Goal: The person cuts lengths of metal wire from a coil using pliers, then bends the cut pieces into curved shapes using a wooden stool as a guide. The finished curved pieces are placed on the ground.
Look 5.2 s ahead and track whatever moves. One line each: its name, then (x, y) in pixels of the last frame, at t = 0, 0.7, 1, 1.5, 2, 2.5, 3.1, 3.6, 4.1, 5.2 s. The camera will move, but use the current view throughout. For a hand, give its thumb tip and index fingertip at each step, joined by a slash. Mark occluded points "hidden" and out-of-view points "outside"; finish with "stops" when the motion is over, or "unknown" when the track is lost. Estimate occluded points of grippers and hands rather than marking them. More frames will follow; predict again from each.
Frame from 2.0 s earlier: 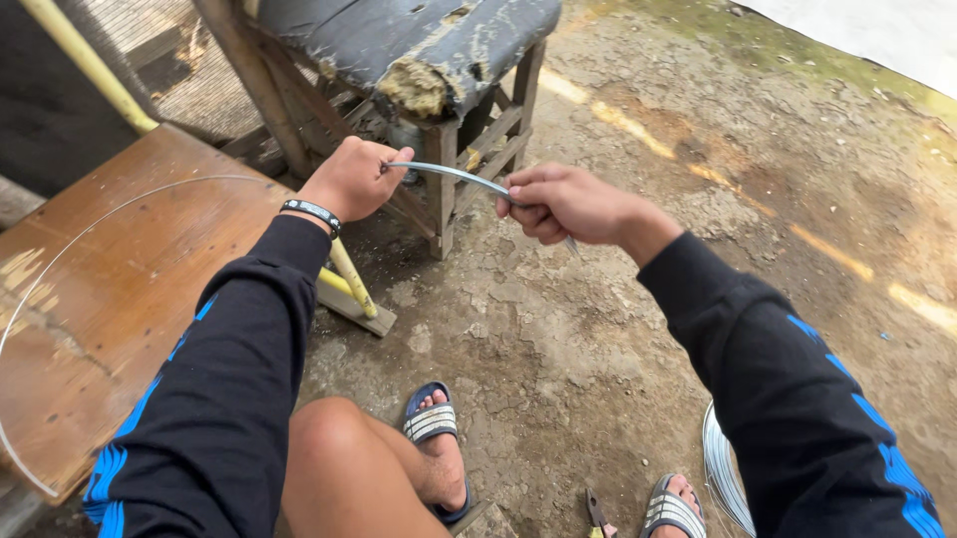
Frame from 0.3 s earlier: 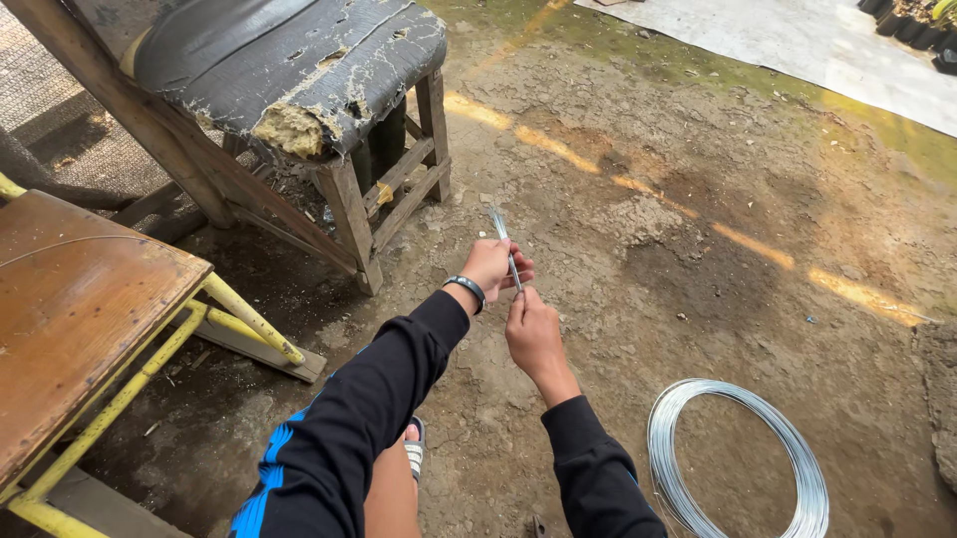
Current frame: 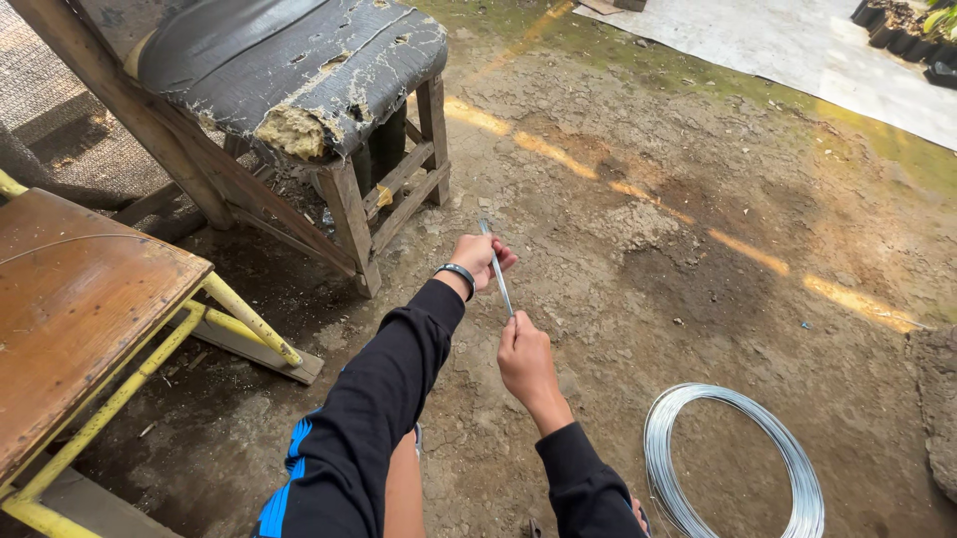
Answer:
bundle of cut wire pieces: (501, 284) (480, 302) (478, 296) (473, 302) (479, 298) (465, 290) (472, 289) (479, 291) (459, 303) (496, 282)
left hand: (489, 233)/(498, 239) (462, 225)/(465, 221) (451, 204)/(463, 211) (462, 184)/(473, 204) (467, 185)/(479, 206) (430, 181)/(447, 199) (443, 182)/(457, 202) (457, 176)/(468, 197) (433, 200)/(439, 209) (469, 193)/(480, 208)
right hand: (508, 319)/(511, 333) (491, 355)/(497, 362) (490, 350)/(493, 362) (478, 350)/(481, 360) (482, 342)/(478, 355) (482, 352)/(481, 361) (488, 358)/(487, 374) (497, 351)/(493, 368) (478, 380)/(481, 399) (501, 308)/(505, 322)

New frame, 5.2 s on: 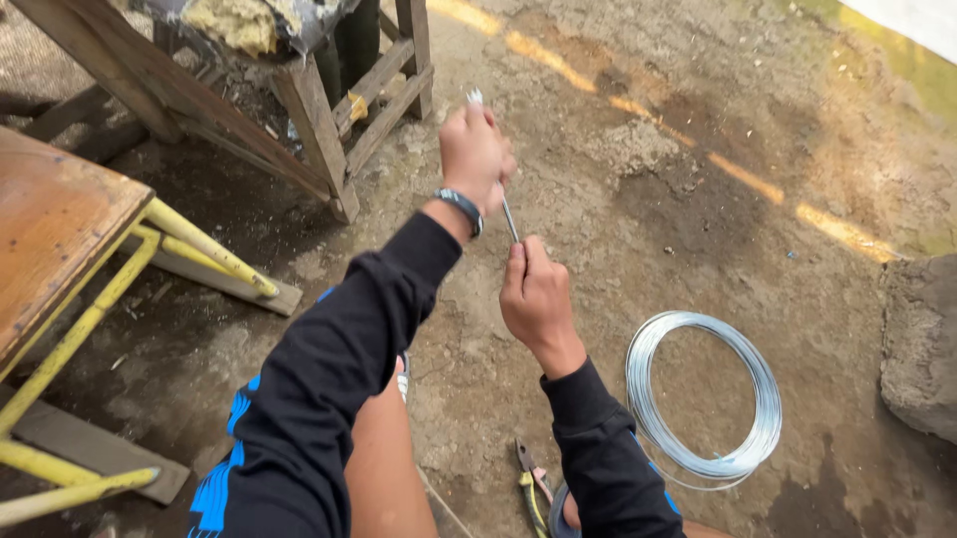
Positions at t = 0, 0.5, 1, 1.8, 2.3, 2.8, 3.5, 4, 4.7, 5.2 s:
bundle of cut wire pieces: (507, 214) (488, 226) (490, 240) (480, 231) (468, 231) (517, 223) (462, 153) (301, 75) outside outside
left hand: (475, 105)/(488, 124) (442, 120)/(455, 131) (442, 125)/(447, 131) (449, 103)/(461, 118) (431, 109)/(444, 127) (454, 107)/(498, 124) (461, 132)/(477, 160) (311, 97)/(338, 132) outside outside
right hand: (515, 245)/(518, 261) (504, 279)/(510, 292) (513, 305)/(513, 319) (501, 317)/(505, 331) (483, 317)/(486, 333) (523, 289)/(522, 312) (519, 280)/(494, 269) (341, 242)/(353, 239) outside outside

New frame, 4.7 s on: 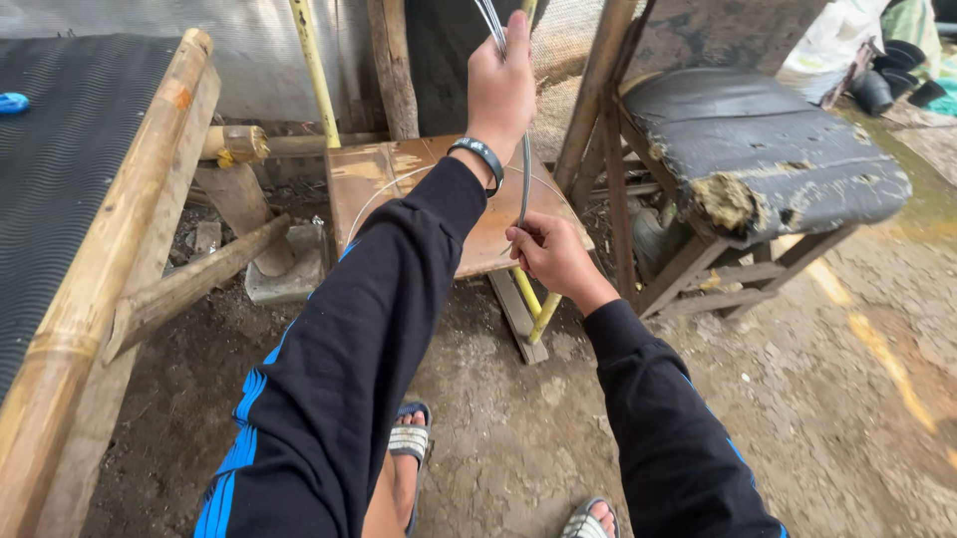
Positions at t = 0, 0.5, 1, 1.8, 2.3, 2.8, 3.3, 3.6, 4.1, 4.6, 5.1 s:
bundle of cut wire pieces: (523, 134) (482, 122) (480, 127) (472, 133) (461, 143) (484, 126) (485, 116) (482, 118) (463, 127) (465, 140) (461, 147)
left hand: (517, 18)/(526, 59) (462, 31)/(470, 52) (449, 37)/(460, 67) (434, 44)/(445, 72) (423, 56)/(436, 84) (420, 30)/(452, 37) (429, 22)/(449, 32) (431, 24)/(449, 35) (379, 50)/(404, 57) (377, 62)/(401, 69) (371, 67)/(398, 80)
right hand: (508, 231)/(510, 244) (484, 221)/(487, 228) (480, 231)/(484, 238) (488, 179)/(485, 193) (474, 199)/(479, 223) (497, 196)/(498, 221) (498, 196)/(502, 223) (493, 194)/(500, 224) (490, 202)/(505, 223) (489, 209)/(505, 230) (486, 215)/(502, 236)

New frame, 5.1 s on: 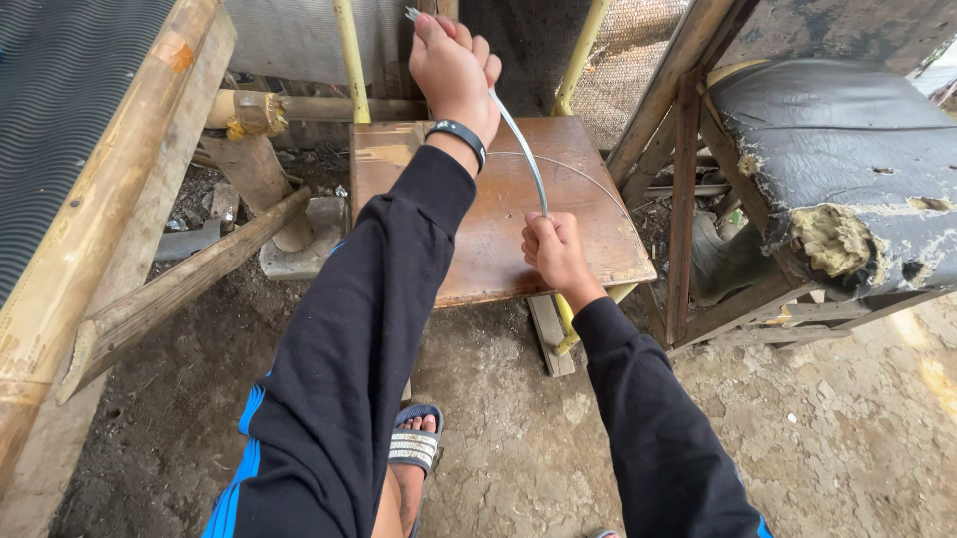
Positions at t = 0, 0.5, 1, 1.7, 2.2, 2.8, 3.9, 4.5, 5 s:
bundle of cut wire pieces: (516, 131) (519, 130) (520, 134) (530, 150) (570, 168) (614, 212) (622, 377) (624, 391) (621, 382)
left hand: (419, 15)/(451, 37) (426, 27)/(463, 19) (448, 21)/(469, 38) (437, 30)/(462, 41) (494, 37)/(490, 49) (581, 47)/(600, 102) (618, 395)/(613, 415) (617, 409)/(618, 416) (611, 393)/(599, 414)
right hand: (531, 214)/(547, 242) (531, 219)/(546, 247) (531, 219)/(544, 245) (570, 243)/(566, 272) (641, 291)/(603, 306) (626, 340)/(616, 356) (641, 412)/(644, 360) (640, 405)/(623, 387) (626, 414)/(620, 379)

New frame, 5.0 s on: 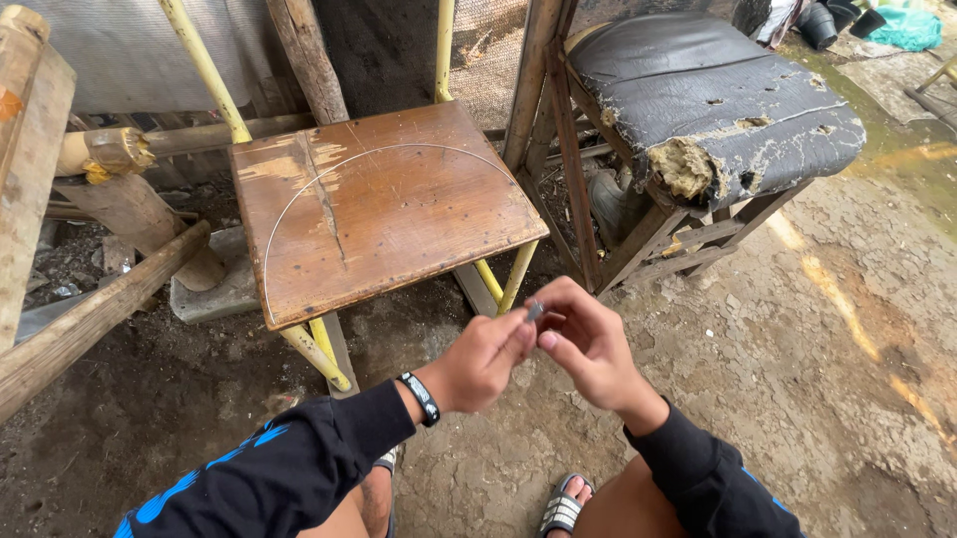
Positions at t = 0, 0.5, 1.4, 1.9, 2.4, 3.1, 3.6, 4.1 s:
bundle of cut wire pieces: (534, 312) (487, 277) (591, 271) (630, 300) (759, 397) (636, 447) (624, 436) (617, 444)
left hand: (529, 324)/(526, 347) (452, 193)/(464, 216) (563, 152)/(571, 182) (590, 183)/(598, 206) (676, 301)/(649, 330) (676, 379)/(658, 360) (671, 394)/(657, 375) (683, 411)/(668, 388)
right hand: (542, 336)/(531, 309) (508, 334)/(491, 336) (614, 351)/(618, 377) (664, 395)/(661, 412) (790, 492)/(786, 513) (605, 484)/(611, 487) (595, 470)/(599, 473) (632, 495)/(650, 500)

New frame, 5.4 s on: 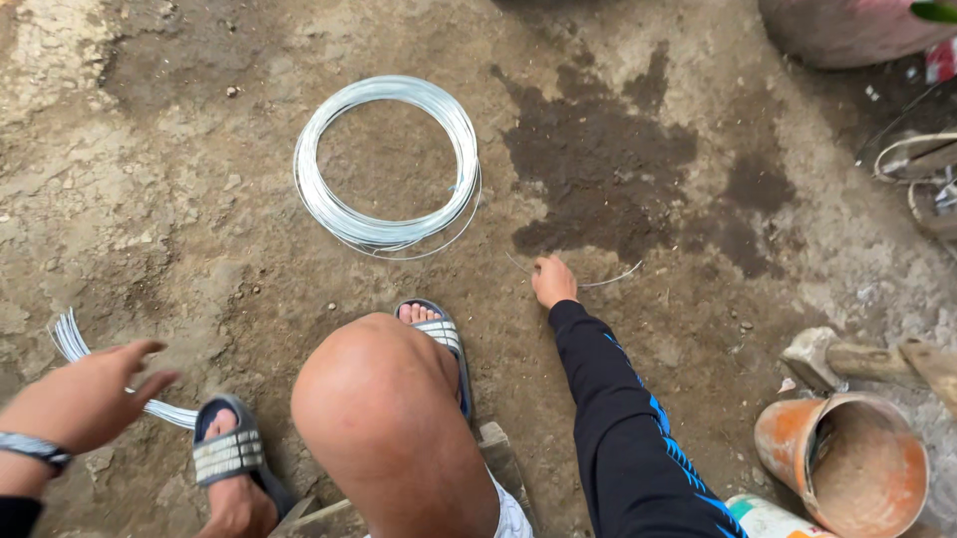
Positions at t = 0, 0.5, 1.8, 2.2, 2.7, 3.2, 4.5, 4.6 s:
short single wire piece: (601, 282) (589, 273) (159, 98) (141, 110) (132, 119) (137, 125) (191, 159) (190, 174)
coil of silver wire: (386, 161) (386, 161) (386, 161) (386, 161) (370, 153) (361, 154) (237, 174) (233, 168)
left hand: (167, 377)/(151, 350) (261, 330)/(252, 303) (196, 188)/(219, 180) (184, 203)/(203, 197) (177, 198)/(200, 194) (174, 207)/(191, 201) (172, 241)/(204, 240) (177, 237)/(202, 235)
right hand: (536, 272)/(537, 267) (527, 266)/(529, 259) (446, 246)/(441, 232) (428, 253)/(424, 246) (364, 282)/(364, 274) (373, 224)/(370, 226) (250, 126)/(243, 113) (275, 116)/(260, 77)

